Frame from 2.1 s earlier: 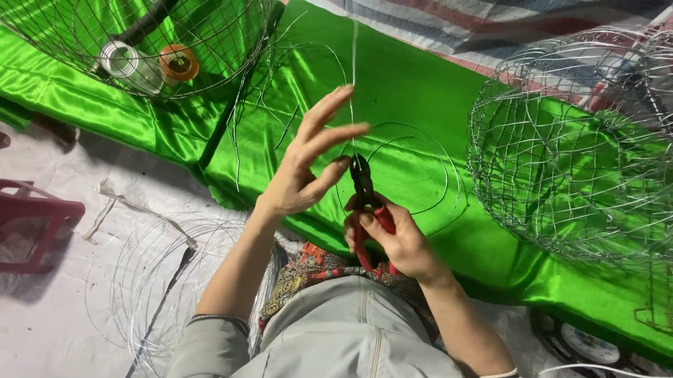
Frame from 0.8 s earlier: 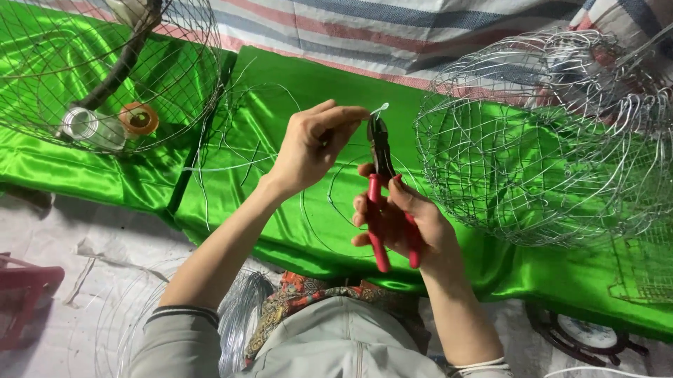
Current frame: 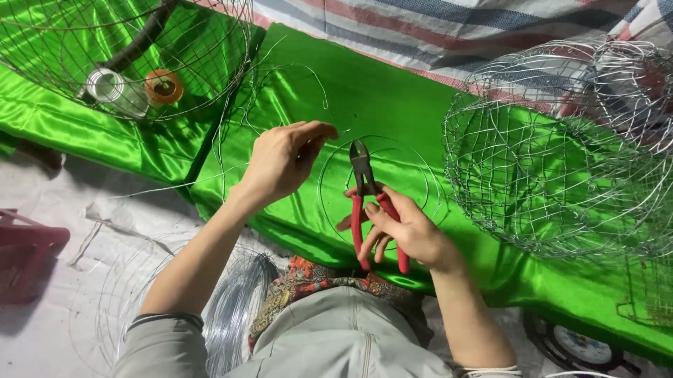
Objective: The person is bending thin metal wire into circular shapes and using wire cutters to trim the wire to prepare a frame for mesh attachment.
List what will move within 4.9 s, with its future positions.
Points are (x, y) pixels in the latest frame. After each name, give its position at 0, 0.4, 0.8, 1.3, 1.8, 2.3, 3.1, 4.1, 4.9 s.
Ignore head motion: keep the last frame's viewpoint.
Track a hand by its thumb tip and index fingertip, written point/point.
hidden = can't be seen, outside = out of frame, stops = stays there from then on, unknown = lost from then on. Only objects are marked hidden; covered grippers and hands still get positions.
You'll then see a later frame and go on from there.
red-handled wire cutters: (369, 200) (367, 191) (367, 187) (368, 183) (368, 187) (368, 188) (366, 192) (356, 181) (357, 183)
long thin wire strand: (240, 170) (254, 173) (254, 179) (255, 170) (253, 164) (245, 159) (234, 155) (226, 176) (218, 142)
left hand: (321, 138)/(334, 135) (326, 144)/(338, 141) (327, 151)/(339, 148) (338, 159)/(336, 164) (335, 160)/(334, 159) (333, 159)/(333, 162) (332, 163)/(325, 169) (317, 181)/(327, 195) (328, 157)/(331, 169)
right hand: (369, 204)/(356, 188) (356, 193)/(355, 182) (361, 190)/(362, 179) (371, 183)/(370, 170) (368, 190)/(367, 176) (368, 192)/(369, 177) (363, 196)/(360, 174) (359, 180)/(355, 163) (345, 192)/(345, 186)

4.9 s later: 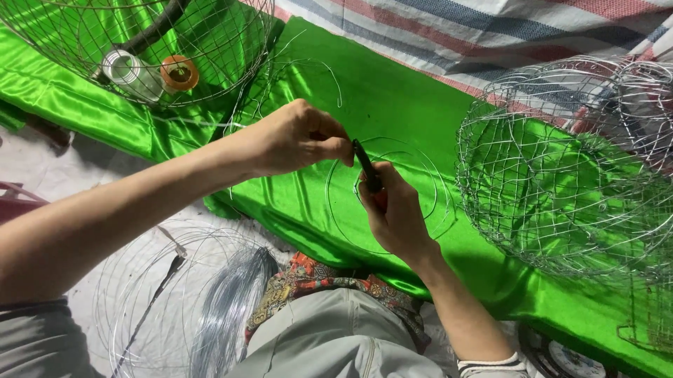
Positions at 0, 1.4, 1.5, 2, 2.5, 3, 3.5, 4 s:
red-handled wire cutters: (372, 178) (407, 178) (403, 183) (367, 187) (359, 188) (356, 188) (360, 187) (363, 188)
long thin wire strand: (240, 127) (302, 151) (300, 161) (285, 173) (281, 178) (275, 196) (274, 192) (271, 185)
left hand: (348, 150)/(349, 163) (385, 146)/(392, 146) (384, 143)/(391, 144) (348, 142)/(353, 139) (340, 147)/(345, 143) (334, 151)/(343, 142) (331, 155)/(344, 149) (329, 160)/(342, 157)
right hand: (360, 187)/(360, 181) (392, 180)/(385, 180) (388, 182)/(381, 179) (356, 190)/(350, 190) (347, 189)/(343, 197) (354, 193)/(349, 201) (359, 195)/(363, 204) (367, 200)/(367, 204)

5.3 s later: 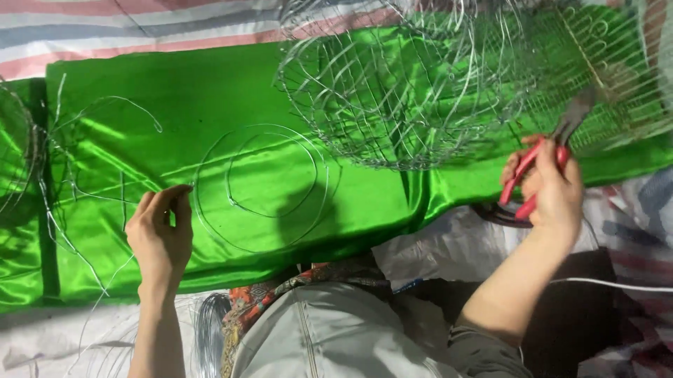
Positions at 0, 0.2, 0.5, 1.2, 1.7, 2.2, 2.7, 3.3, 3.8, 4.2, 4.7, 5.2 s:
red-handled wire cutters: (547, 149) (509, 150) (487, 136) (475, 149) stops
long thin wire strand: (128, 260) (129, 259) (124, 266) (141, 254) (158, 241) (153, 247) (177, 204) (171, 189) (218, 133) (170, 148) (119, 124) (124, 122)
left hand: (184, 197)/(186, 186) (182, 196)/(186, 184) (182, 196)/(183, 186) (186, 185)/(193, 176) (213, 182)/(210, 167) (168, 223)/(173, 219) (154, 242)/(159, 231) (107, 301)/(122, 282) (43, 271)/outside (142, 168)/(141, 158) (108, 130)/(113, 122) (122, 135)/(130, 127)
right hand: (546, 143)/(530, 139) (497, 143)/(500, 156) (475, 143)/(491, 135) (372, 159)/(367, 151) (239, 147)/(224, 145) (228, 137)/(211, 133) (262, 92)/(243, 86) (240, 68)/(217, 69) (231, 126)/(218, 120) (209, 144)/(190, 144) (205, 153)/(193, 147) (256, 146)/(258, 151)

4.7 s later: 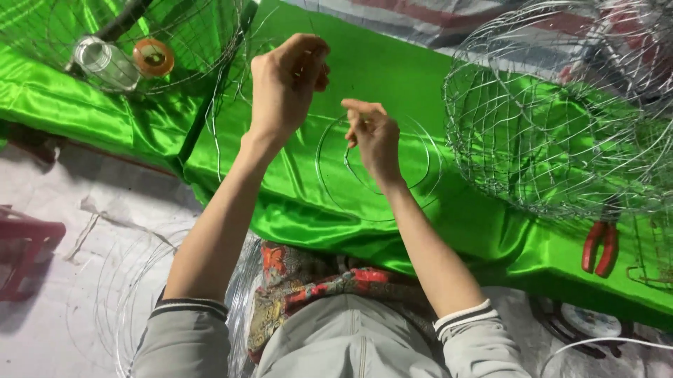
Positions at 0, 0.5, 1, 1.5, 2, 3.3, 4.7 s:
long thin wire strand: (318, 58) (316, 60) (340, 69) (334, 69) (318, 71) (361, 84) (362, 92)
small wire ring: (388, 156) (388, 156) (388, 156) (376, 168) (373, 169) (385, 167) (383, 167)
left hand: (321, 54)/(329, 50) (320, 65)/(330, 62) (338, 94)/(346, 93) (330, 100)/(337, 99) (319, 102)/(326, 102) (191, 156)/(188, 140) (350, 126)/(348, 125)
right hand: (350, 115)/(344, 106) (381, 135)/(378, 140) (360, 133)/(352, 131) (353, 139)/(353, 137) (366, 125)/(360, 123) (331, 145)/(342, 119) (394, 137)/(393, 131)

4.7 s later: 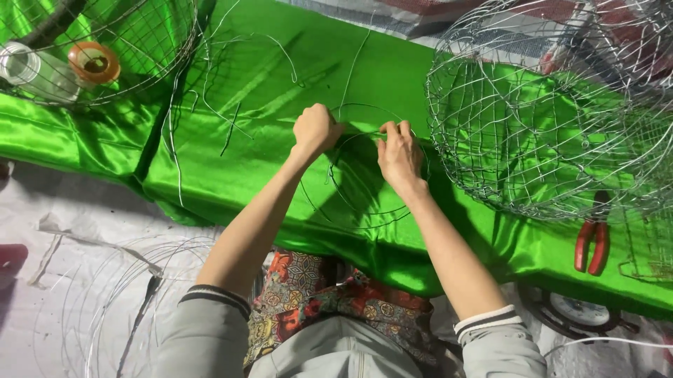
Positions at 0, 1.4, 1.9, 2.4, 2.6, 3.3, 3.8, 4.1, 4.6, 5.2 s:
long thin wire strand: (345, 92) (332, 69) (316, 71) (333, 80) (339, 74) (342, 69) (332, 64) (330, 60) (327, 66) (331, 75)
small wire ring: (372, 173) (359, 179) (360, 185) (355, 181) (358, 178) (356, 183) (359, 180) (360, 178) (354, 185) (352, 184)
left hand: (335, 130)/(332, 128) (328, 96)/(333, 91) (313, 110)/(319, 106) (321, 108)/(333, 105) (326, 112)/(337, 109) (328, 116)/(332, 108) (321, 111)/(331, 106) (316, 114)/(328, 110) (318, 116)/(326, 107) (320, 149)/(324, 135)
right hand: (382, 140)/(381, 133) (391, 138)/(381, 137) (361, 127)/(353, 131) (365, 132)/(364, 135) (361, 136)/(358, 131) (320, 150)/(327, 151) (319, 151)/(321, 151) (320, 152)/(321, 154) (325, 153)/(324, 150) (333, 143)/(326, 140)

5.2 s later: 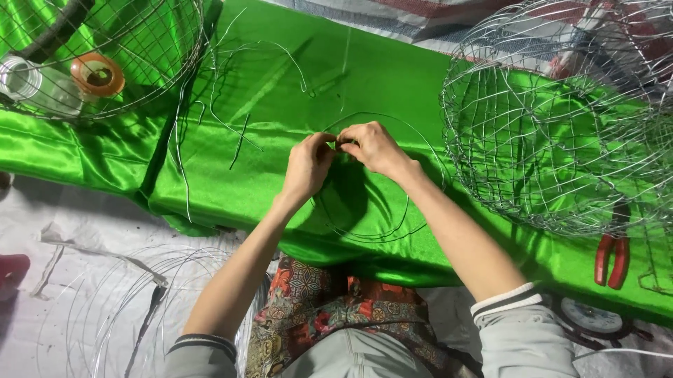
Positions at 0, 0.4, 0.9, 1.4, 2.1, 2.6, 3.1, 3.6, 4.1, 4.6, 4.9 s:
long thin wire strand: (344, 79) (363, 85) (363, 76) (370, 80) (364, 90) (375, 83) (358, 80) (376, 83) (383, 87) (383, 84) (377, 82)
left hand: (331, 153)/(335, 140) (333, 144)/(338, 141) (257, 131)/(239, 112) (332, 130)/(332, 121) (336, 142)/(335, 135) (336, 144)/(334, 138) (338, 146)/(339, 142) (336, 149)/(339, 143) (337, 149)/(339, 145) (340, 146)/(343, 140) (344, 145)/(346, 136)
right hand: (344, 148)/(338, 145) (346, 137)/(343, 136) (352, 130)/(351, 131) (346, 128)/(344, 127) (341, 131)/(336, 132) (340, 134)/(335, 131) (339, 135)/(338, 133) (342, 138)/(339, 138) (339, 139)/(337, 140) (349, 131)/(348, 130) (351, 128)/(348, 127)

